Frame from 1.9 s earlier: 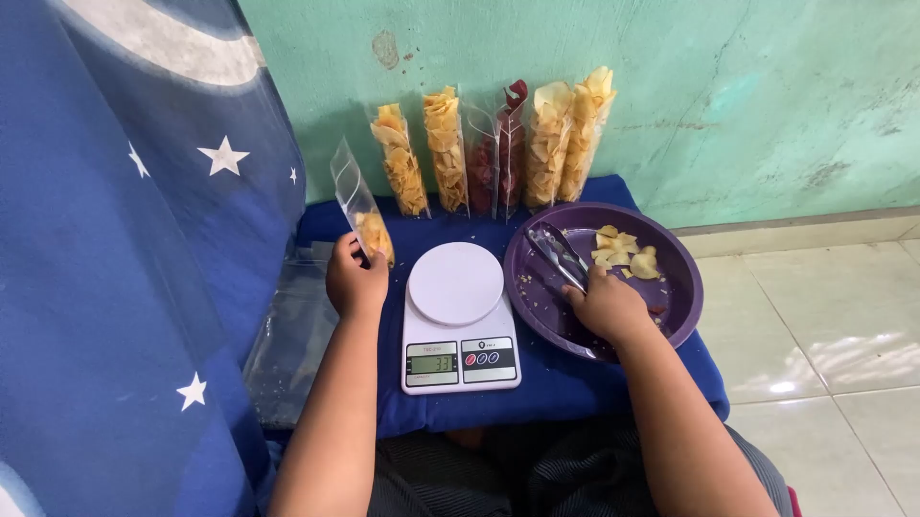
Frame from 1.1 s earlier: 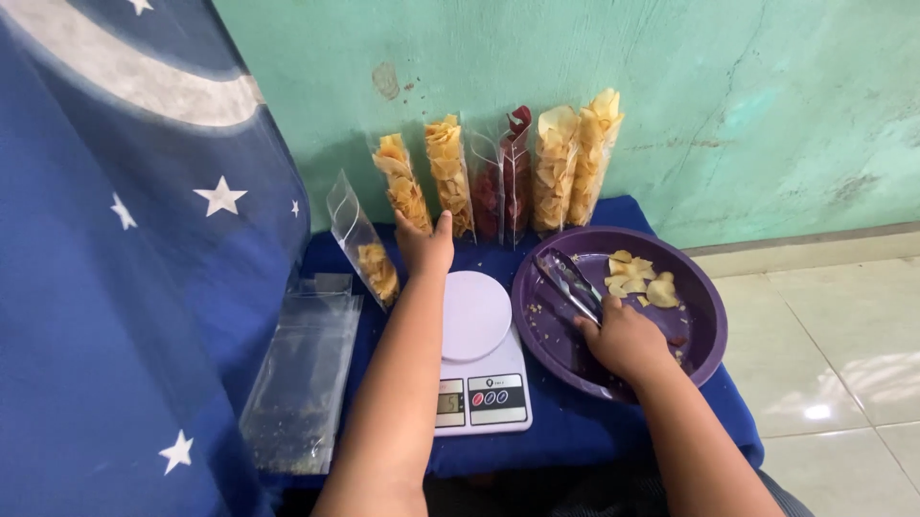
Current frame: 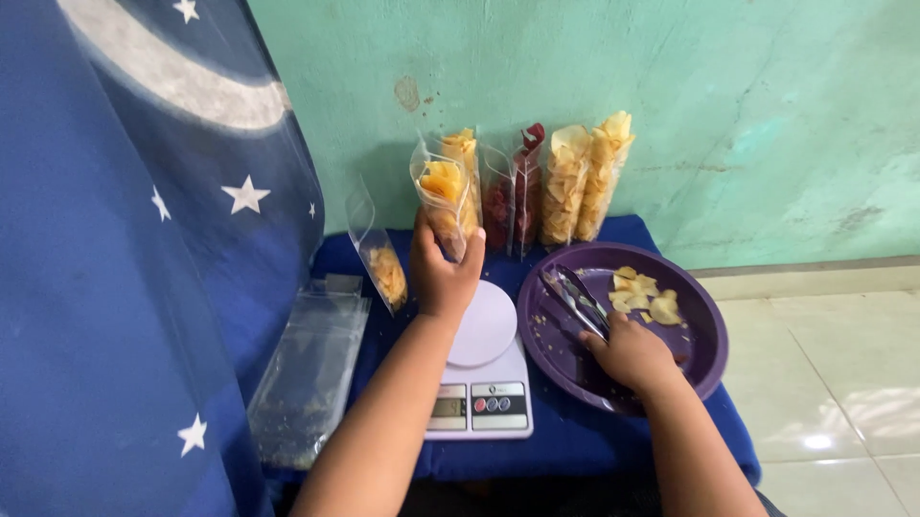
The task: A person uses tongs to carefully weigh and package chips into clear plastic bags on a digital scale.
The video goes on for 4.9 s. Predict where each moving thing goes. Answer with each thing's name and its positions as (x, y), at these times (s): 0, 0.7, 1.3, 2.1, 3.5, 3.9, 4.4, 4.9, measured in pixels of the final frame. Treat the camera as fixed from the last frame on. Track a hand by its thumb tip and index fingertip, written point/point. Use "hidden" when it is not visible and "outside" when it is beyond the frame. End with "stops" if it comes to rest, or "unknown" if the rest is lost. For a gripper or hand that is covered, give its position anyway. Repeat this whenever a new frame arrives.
metal tongs: (579, 304) (582, 273) (587, 287) (575, 289) (623, 307) (605, 294) (572, 297) (608, 293)
clear bag filled with yellow chips: (444, 201) (456, 255) (448, 304) stops
left hand: (477, 229)/(426, 199) (485, 300)/(440, 261) (413, 331)/(402, 296) (412, 330)/(399, 294) (411, 325)/(389, 291) (412, 328)/(390, 291) (413, 323)/(395, 294) (407, 329)/(389, 293)
right hand: (585, 336)/(611, 325) (590, 307)/(611, 278) (604, 309)/(605, 272) (594, 312)/(595, 276) (638, 328)/(649, 308) (622, 321)/(628, 288) (586, 320)/(592, 288) (632, 318)/(633, 294)

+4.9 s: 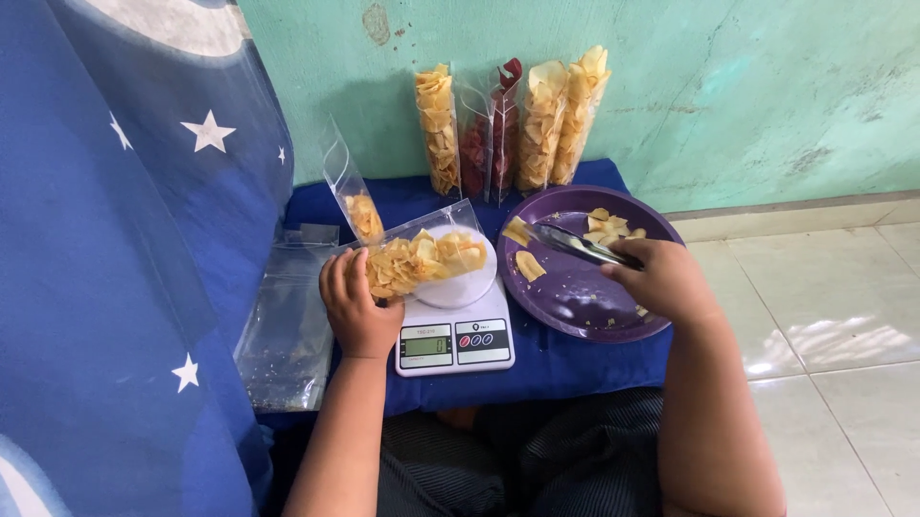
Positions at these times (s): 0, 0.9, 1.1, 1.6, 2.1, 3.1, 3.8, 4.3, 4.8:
metal tongs: (586, 248) (558, 266) (558, 262) (597, 264) (588, 273) (546, 271) (589, 243) (600, 270) (604, 258)
right hand: (610, 272)/(611, 248) (578, 285)/(577, 254) (577, 282)/(579, 252) (621, 279)/(625, 262) (613, 291)/(614, 266) (562, 293)/(561, 264) (611, 264)/(613, 241) (620, 287)/(626, 271) (623, 278)/(631, 260)

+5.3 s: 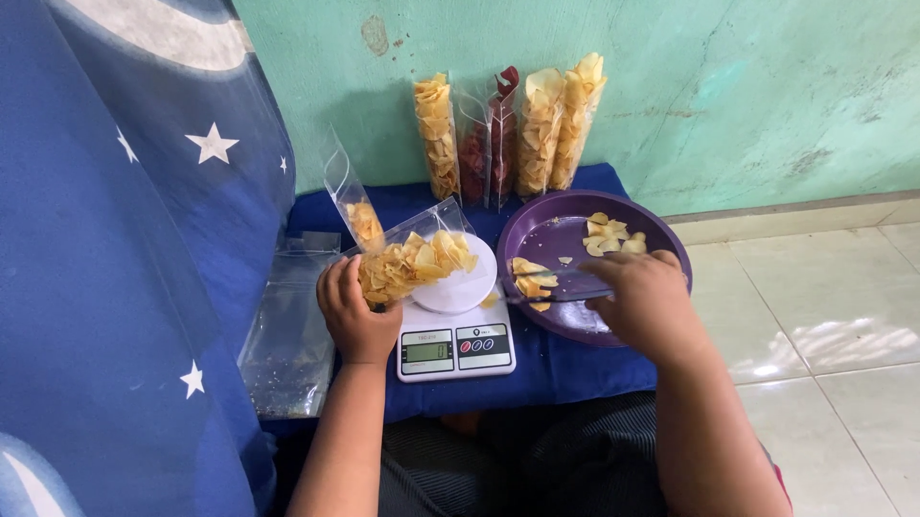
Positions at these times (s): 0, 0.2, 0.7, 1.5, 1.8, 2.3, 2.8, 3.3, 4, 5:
metal tongs: (571, 286) (547, 304) (560, 294) (548, 306) (575, 280) (582, 257) (543, 267) (541, 260) (586, 257) (605, 265)
left hand: (385, 291)/(357, 259) (385, 292)/(356, 259) (384, 291)/(356, 258) (386, 291)/(358, 258) (383, 293)/(358, 258) (385, 291)/(360, 258) (395, 289)/(381, 260) (393, 288)/(371, 255) (387, 292)/(362, 258) (388, 296)/(360, 259)
right hand: (593, 305)/(582, 270) (571, 307)/(558, 295) (588, 308)/(576, 284) (572, 320)/(557, 297) (605, 298)/(597, 271) (604, 281)/(605, 243) (565, 292)/(565, 258) (557, 285)/(560, 259) (609, 275)/(611, 259) (618, 281)/(626, 274)

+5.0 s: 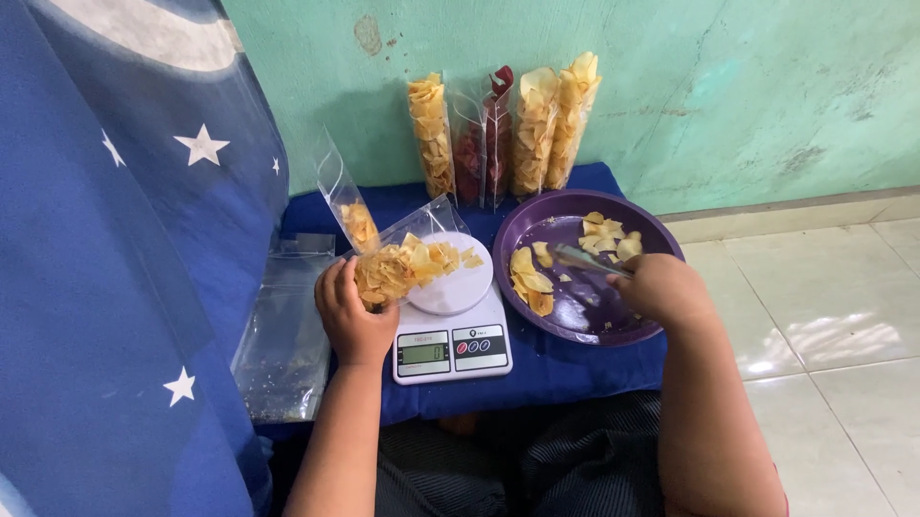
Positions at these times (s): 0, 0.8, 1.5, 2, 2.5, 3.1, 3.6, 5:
metal tongs: (599, 264) (663, 273) (678, 264) (597, 238) (562, 258) (556, 270) (570, 267) (594, 254)
clear bag filled with yellow chips: (408, 261) (409, 259) (410, 258) (411, 261) (417, 265) (422, 268) (425, 266) (432, 265)
left hand: (382, 297)/(354, 260) (390, 292)/(353, 261) (388, 293)/(354, 261) (385, 291)/(356, 259) (388, 288)/(365, 257) (389, 286)/(381, 267) stops
right hand: (613, 280)/(621, 274) (700, 287)/(682, 290) (739, 286)/(698, 260) (624, 263)/(620, 234) (585, 282)/(586, 250) (576, 284)/(571, 258) (594, 278)/(588, 255) (612, 272)/(607, 243)

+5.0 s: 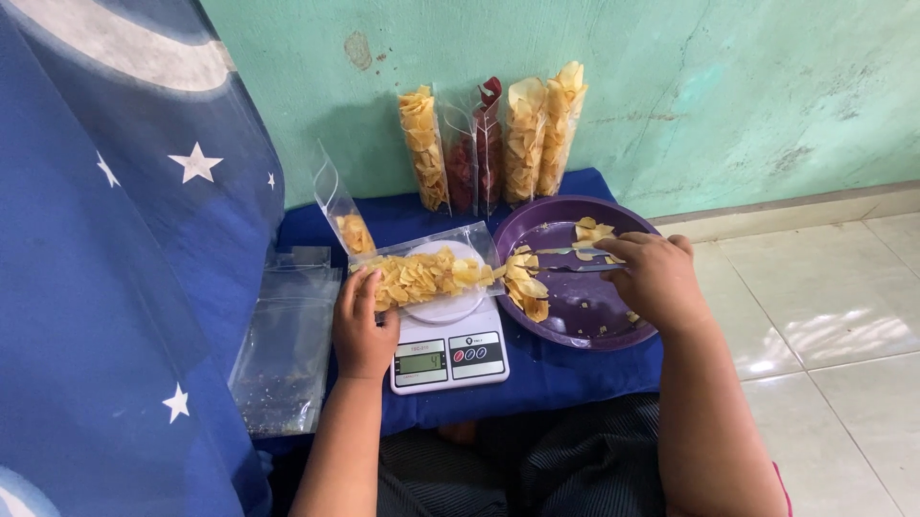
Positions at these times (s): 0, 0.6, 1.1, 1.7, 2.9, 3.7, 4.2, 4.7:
metal tongs: (586, 258) (577, 255) (568, 253) (550, 274) (572, 261) (563, 268) stops
right hand: (604, 276)/(599, 248) (607, 275)/(605, 247) (592, 275)/(592, 246) (565, 294)/(567, 263) (592, 282)/(594, 248) (586, 286)/(587, 258) stops

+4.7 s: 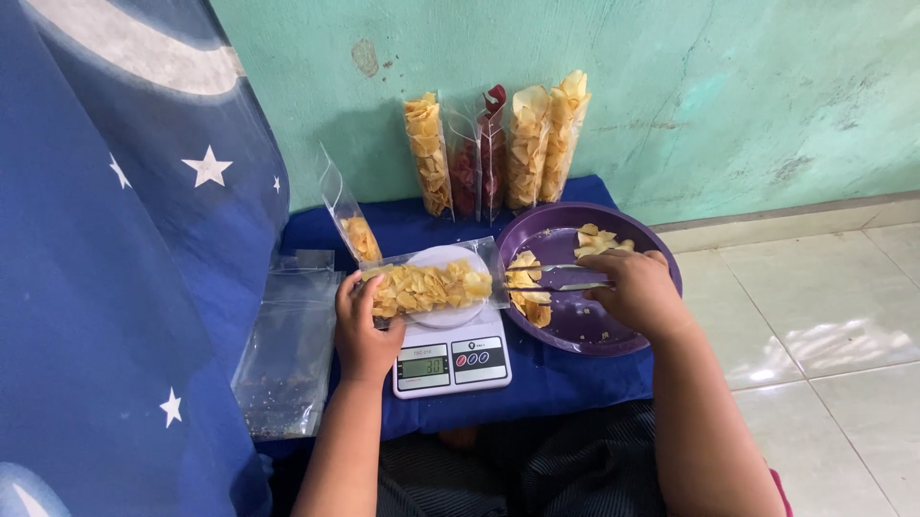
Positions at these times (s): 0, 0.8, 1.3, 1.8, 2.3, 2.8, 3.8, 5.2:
metal tongs: (568, 277) (555, 286) (542, 288) (554, 289) (549, 283) (576, 264) (574, 246) (577, 237)
clear bag filled with yellow chips: (430, 284) (428, 286) (427, 287) (426, 286) (427, 284) (431, 278) (440, 237) (426, 249)
left hand: (392, 318)/(381, 279) (390, 316)/(377, 281) (390, 314)/(378, 281) (390, 310)/(374, 284) (392, 311)/(374, 283) (394, 311)/(372, 282) (438, 284)/(419, 268) (347, 283)/(376, 298)
right hand: (585, 294)/(582, 263) (574, 300)/(570, 282) (559, 304)/(556, 287) (569, 306)/(566, 288) (565, 297)/(565, 282) (597, 289)/(600, 260) (591, 271)/(600, 245) (581, 256)/(599, 239)

